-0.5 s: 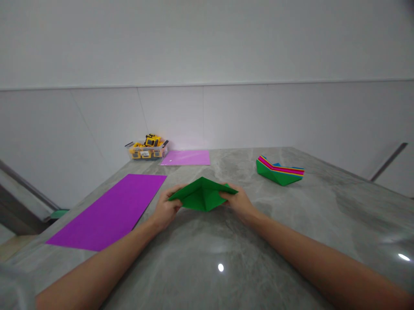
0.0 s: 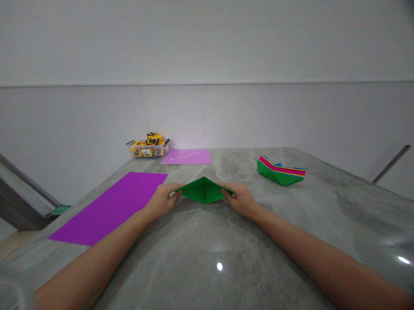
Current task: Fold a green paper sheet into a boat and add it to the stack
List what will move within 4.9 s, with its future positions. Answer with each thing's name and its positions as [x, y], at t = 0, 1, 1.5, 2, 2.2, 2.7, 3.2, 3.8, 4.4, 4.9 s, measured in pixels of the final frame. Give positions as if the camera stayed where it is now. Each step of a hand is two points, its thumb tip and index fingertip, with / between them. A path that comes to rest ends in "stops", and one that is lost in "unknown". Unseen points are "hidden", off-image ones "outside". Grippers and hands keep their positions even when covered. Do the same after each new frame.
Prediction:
green folded paper: [204, 190] [204, 204] [204, 199] [202, 198] [199, 201] [200, 226] [213, 206] [209, 196] [220, 202] [209, 202]
left hand: [182, 192]/[190, 189] [196, 233]/[203, 200] [197, 217]/[203, 206] [187, 203]/[179, 211] [186, 207]/[173, 211] [210, 220]/[204, 227] [218, 196]/[211, 201] [203, 185]/[200, 184] [208, 211]/[224, 193] [209, 214]/[214, 214]
right hand: [222, 191]/[212, 185] [211, 233]/[202, 201] [212, 218]/[202, 210] [225, 199]/[226, 205] [227, 194]/[232, 201] [213, 197]/[213, 198] [218, 223]/[204, 194] [229, 196]/[225, 199] [233, 184]/[212, 192] [220, 219]/[210, 214]

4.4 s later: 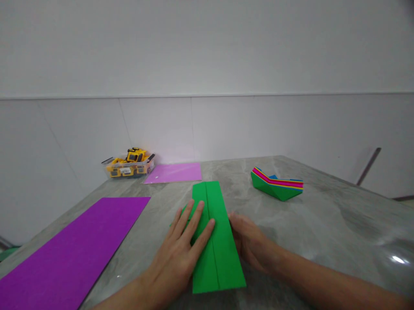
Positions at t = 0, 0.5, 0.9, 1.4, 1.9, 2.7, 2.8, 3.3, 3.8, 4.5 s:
green folded paper: [212, 237] [200, 233] [204, 237] [200, 265] [202, 280] [200, 276] [201, 276] [213, 257] [211, 262] [206, 269]
left hand: [198, 249]/[216, 224] [201, 253]/[206, 250] [195, 254]/[185, 268] [203, 277]/[188, 274] [211, 289]/[194, 286] [211, 288]/[192, 287] [211, 286]/[191, 287] [224, 263]/[224, 277] [217, 250]/[219, 275] [214, 250]/[204, 278]
right hand: [227, 210]/[202, 222] [215, 258]/[202, 251] [223, 250]/[225, 258] [221, 244]/[221, 244] [220, 239]/[221, 237] [216, 238]/[220, 237] [216, 237]/[220, 236] [212, 246]/[206, 239] [213, 235]/[217, 270] [209, 276]/[234, 296]

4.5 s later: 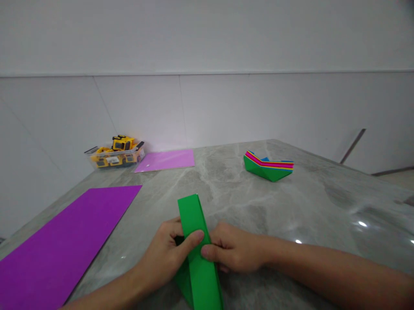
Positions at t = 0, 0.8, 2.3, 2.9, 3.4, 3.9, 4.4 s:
green folded paper: [197, 250] [196, 254] [200, 264] [198, 263] [199, 261] [200, 281] [187, 286]
left hand: [206, 232]/[196, 257] [204, 235]/[194, 261] [210, 248]/[222, 281] [206, 243]/[215, 277] [209, 248]/[221, 268] [213, 245]/[215, 263] [206, 240]/[206, 258]
right hand: [200, 256]/[225, 270] [205, 283]/[221, 281] [200, 269]/[217, 281] [204, 238]/[217, 274] [201, 239]/[210, 259] [196, 220]/[208, 250] [192, 213]/[201, 237]

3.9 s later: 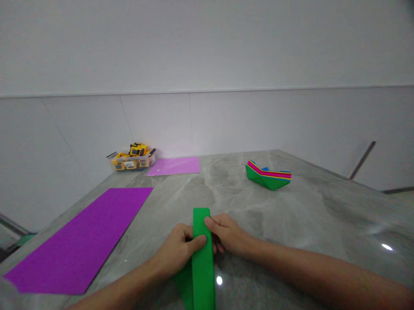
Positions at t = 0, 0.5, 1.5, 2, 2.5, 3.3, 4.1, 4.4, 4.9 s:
green folded paper: [201, 263] [190, 266] [188, 263] [189, 256] [189, 255] [185, 252] [187, 257] [187, 258] [185, 253]
left hand: [212, 235]/[214, 252] [207, 231]/[206, 247] [203, 237]/[210, 257] [191, 220]/[185, 243] [187, 217]/[178, 243] [180, 213]/[172, 242] [181, 213]/[171, 243] [183, 215]/[172, 246] [180, 211]/[169, 241]
right hand: [200, 215]/[209, 242] [197, 209]/[204, 230] [201, 214]/[204, 238] [188, 247]/[199, 257] [189, 240]/[207, 264] [188, 257]/[213, 274] [192, 270]/[215, 287] [194, 277]/outside [191, 283]/[197, 305]

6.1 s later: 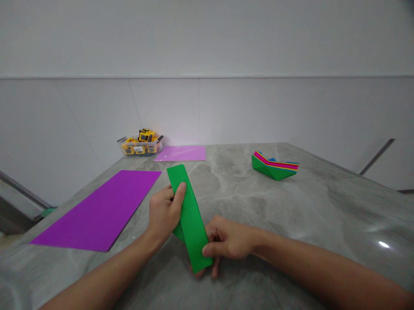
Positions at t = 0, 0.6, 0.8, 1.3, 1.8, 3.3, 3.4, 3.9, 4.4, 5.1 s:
green folded paper: [190, 219] [185, 210] [185, 210] [183, 210] [209, 175] [193, 190] [193, 189] [190, 187] [191, 188] [195, 197]
left hand: [184, 185]/[176, 208] [179, 180]/[171, 204] [180, 180]/[171, 202] [180, 180]/[171, 202] [200, 195]/[201, 210] [204, 207]/[200, 213] [204, 206]/[199, 213] [202, 203]/[198, 207] [203, 205]/[200, 206] [204, 204]/[200, 203]
right hand: [203, 259]/[198, 273] [192, 227]/[207, 262] [195, 234]/[202, 262] [197, 249]/[198, 264] [207, 196]/[206, 218] [203, 234]/[207, 245] [202, 232]/[208, 242] [203, 232]/[208, 240] [202, 228]/[209, 239] [199, 220]/[208, 231]

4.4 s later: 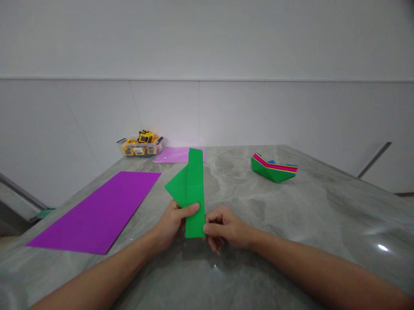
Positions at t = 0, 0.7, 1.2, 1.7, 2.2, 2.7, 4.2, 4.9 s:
green folded paper: [191, 190] [195, 199] [197, 202] [196, 204] [194, 203] [191, 196] [197, 213] [199, 216]
left hand: [202, 207]/[200, 208] [204, 206]/[200, 205] [205, 210]/[204, 206] [204, 204]/[201, 208] [203, 200]/[200, 203] [199, 199]/[197, 200] [203, 204]/[204, 205] [206, 208]/[205, 209]
right hand: [201, 231]/[209, 241] [199, 222]/[208, 234] [202, 219]/[211, 235] [198, 230]/[205, 243] [201, 217]/[203, 225] [205, 208]/[200, 214] [204, 214]/[211, 219] [211, 198]/[216, 221]

